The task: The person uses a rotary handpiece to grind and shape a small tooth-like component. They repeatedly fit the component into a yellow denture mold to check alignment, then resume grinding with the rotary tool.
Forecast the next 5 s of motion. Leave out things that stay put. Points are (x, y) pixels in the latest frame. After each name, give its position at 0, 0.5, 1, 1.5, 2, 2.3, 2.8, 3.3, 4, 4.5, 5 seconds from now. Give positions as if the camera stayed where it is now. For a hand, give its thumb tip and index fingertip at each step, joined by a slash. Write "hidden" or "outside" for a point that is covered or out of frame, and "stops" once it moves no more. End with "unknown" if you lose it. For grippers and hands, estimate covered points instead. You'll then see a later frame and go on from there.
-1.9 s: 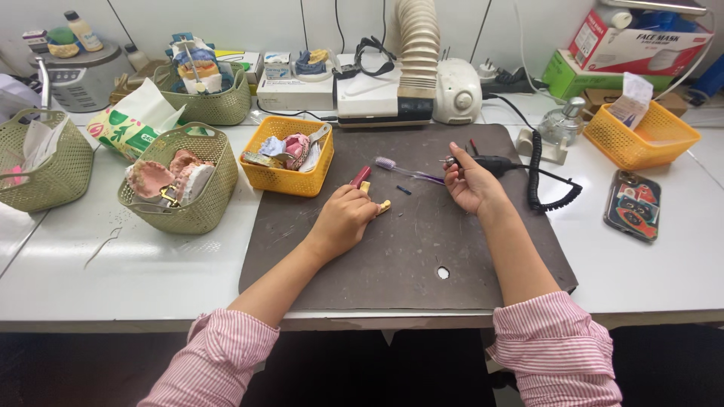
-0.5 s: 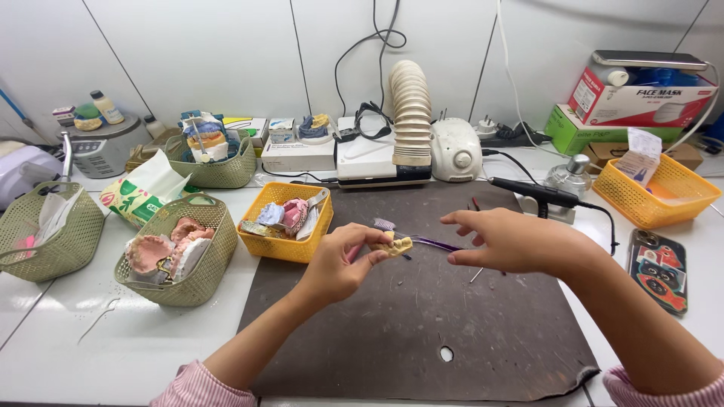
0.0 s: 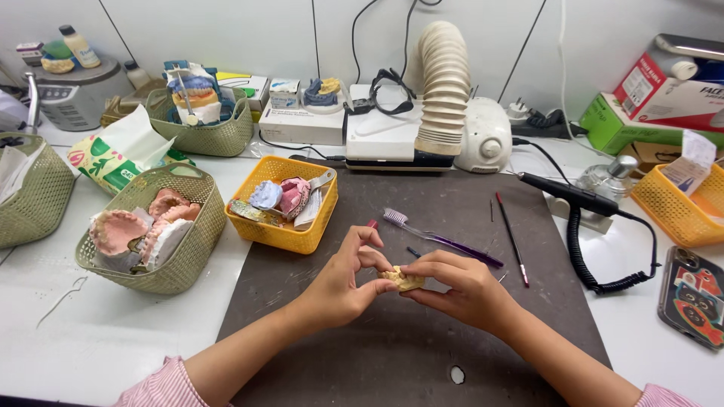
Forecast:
yellow denture mold: (403, 278) (406, 268) (405, 267) (399, 275) (402, 283) (400, 281) (374, 245) (399, 284) (403, 297) (401, 308) (401, 308)
dark pink lipstick tube: (371, 224) (371, 224) (371, 224) (371, 224) (371, 224) (371, 224) (371, 224) (371, 224) (371, 224) (363, 234) (418, 285)
thin black and red brush: (512, 239) (512, 239) (512, 239) (512, 239) (512, 239) (512, 239) (512, 239) (512, 239) (508, 228) (486, 231) (486, 231)
left hand: (392, 286)/(380, 247) (405, 296)/(393, 233) (411, 302)/(413, 243) (412, 304)/(409, 248) (413, 317)/(399, 226) (411, 309)/(400, 231) (393, 262)/(369, 211) (412, 307)/(406, 248) (406, 321)/(415, 266) (352, 259)/(349, 237) (405, 290)/(410, 280)
right hand: (407, 301)/(400, 268) (412, 290)/(420, 266) (414, 294)/(419, 274) (409, 301)/(415, 279) (409, 308)/(418, 287) (408, 306)/(415, 282) (423, 269)/(424, 253) (455, 241)/(452, 225) (514, 234)/(521, 226) (486, 211)/(495, 209) (439, 265)/(456, 277)

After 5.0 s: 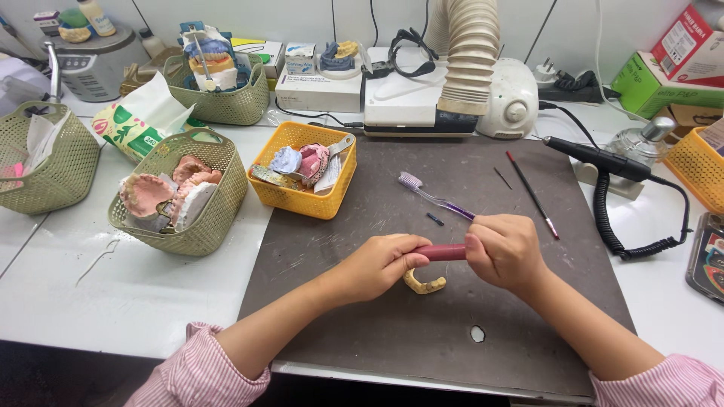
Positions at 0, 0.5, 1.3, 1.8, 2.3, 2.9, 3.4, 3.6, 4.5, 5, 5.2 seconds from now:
yellow denture mold: (422, 283) (422, 283) (426, 251) (420, 249) (421, 245) (405, 242) (405, 242) (407, 240) (407, 245) stops
dark pink lipstick tube: (441, 252) (470, 193) (440, 180) stops
left hand: (426, 258)/(430, 249) (419, 282)/(405, 213) (417, 269)/(418, 240) (429, 268)/(431, 232) (436, 275)/(426, 217) (424, 269)/(407, 231) (424, 268)/(404, 231) (424, 268)/(406, 231) (426, 277)/(409, 234) (429, 279)/(413, 234) (430, 280)/(418, 235)
right hand: (462, 233)/(479, 246) (511, 179)/(508, 210) (438, 269)/(429, 243) (427, 268)/(428, 237) (430, 268)/(434, 245) (429, 261)/(418, 236) (424, 263)/(416, 234) (425, 264)/(419, 236) (428, 269)/(420, 241) (432, 272)/(423, 247) (439, 265)/(427, 246)

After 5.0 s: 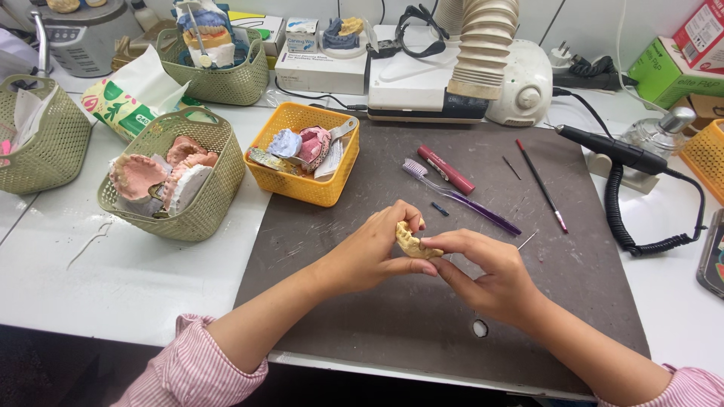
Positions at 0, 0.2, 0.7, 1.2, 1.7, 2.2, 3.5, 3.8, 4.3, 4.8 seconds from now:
black rotary handpiece: (613, 149) (613, 149) (613, 149) (613, 149) (613, 149) (613, 149) (613, 149) (613, 149) (623, 157) (634, 158)
yellow denture mold: (414, 243) (416, 246) (414, 256) (414, 256) (396, 236) (380, 218) stops
small tooth-like component: hidden hidden (424, 266) (424, 267) (470, 279) (479, 273) hidden hidden hidden hidden
left hand: (434, 276)/(417, 229) (435, 278)/(422, 229) (428, 283)/(422, 239) (427, 287)/(421, 242) (409, 263)/(402, 215) (406, 250)/(412, 191) (429, 253)/(430, 240) (428, 268)/(427, 255) (426, 280)/(424, 269) (425, 278)/(426, 271)
right hand: (436, 269)/(428, 242) (444, 262)/(432, 242) (434, 276)/(428, 261) (434, 276)/(429, 264) (476, 279)/(466, 278) (488, 268)/(475, 277) (510, 176)/(506, 195) (598, 143)/(582, 143) (598, 134)/(638, 138) (601, 134)/(621, 132)

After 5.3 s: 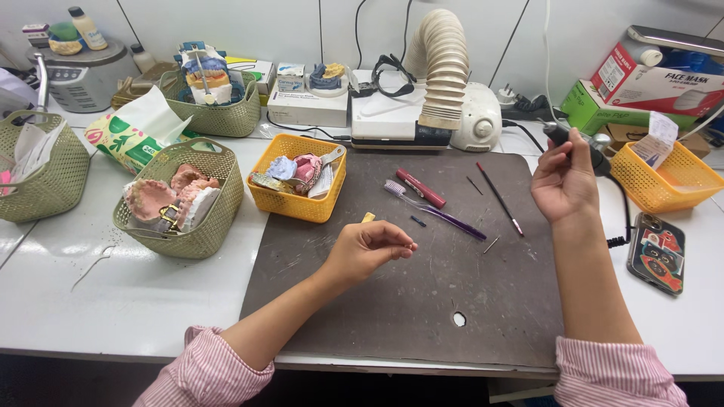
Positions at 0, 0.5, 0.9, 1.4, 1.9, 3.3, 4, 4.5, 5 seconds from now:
black rotary handpiece: (577, 148) (515, 213) (497, 234) (497, 248) (496, 252) (504, 250) (510, 256) stops
left hand: (404, 251)/(409, 244) (407, 250)/(414, 238) (413, 255)/(418, 245) stops
right hand: (574, 131)/(563, 138) (482, 235)/(490, 217) (457, 270)/(463, 248) (448, 275)/(452, 259) (442, 276)/(448, 260) stops

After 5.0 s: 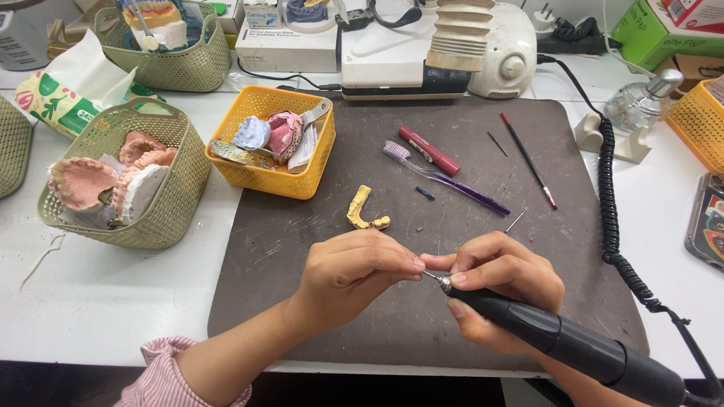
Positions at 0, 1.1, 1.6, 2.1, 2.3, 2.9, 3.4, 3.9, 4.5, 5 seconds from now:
black rotary handpiece: (563, 338) (562, 344) (573, 341) (573, 340) (572, 338) (588, 331) (580, 326) (580, 327) (569, 345) (561, 343)
small tooth-like component: (421, 270) (418, 274) (419, 273) (418, 271) (418, 273) (419, 256) (411, 261) (410, 276) (413, 291) (414, 290)
left hand: (413, 276)/(414, 267) (413, 277)/(412, 268) (413, 278)/(415, 265) (410, 274)/(422, 259) (411, 277)/(422, 261) (404, 267)/(420, 247) (407, 271)/(418, 254) (403, 278)/(411, 270) (408, 297)/(407, 284) (411, 299)/(407, 285)
right hand: (448, 297)/(457, 281) (443, 302)/(454, 284) (459, 304)/(468, 282) (459, 304)/(471, 284) (460, 303)/(471, 283) (476, 292)/(485, 272) (474, 289)/(481, 269) (472, 302)/(480, 280) (454, 320)/(460, 300) (450, 316)/(458, 298)

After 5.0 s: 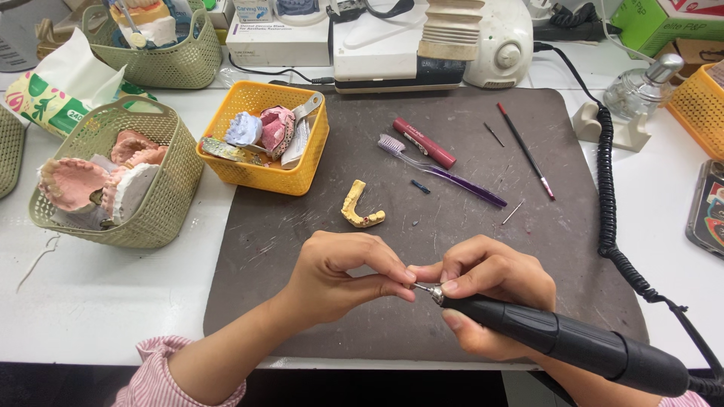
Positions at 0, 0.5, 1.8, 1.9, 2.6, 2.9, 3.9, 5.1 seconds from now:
black rotary handpiece: (560, 336) (563, 340) (560, 353) (566, 348) (555, 354) (562, 352) (561, 359) (567, 355)

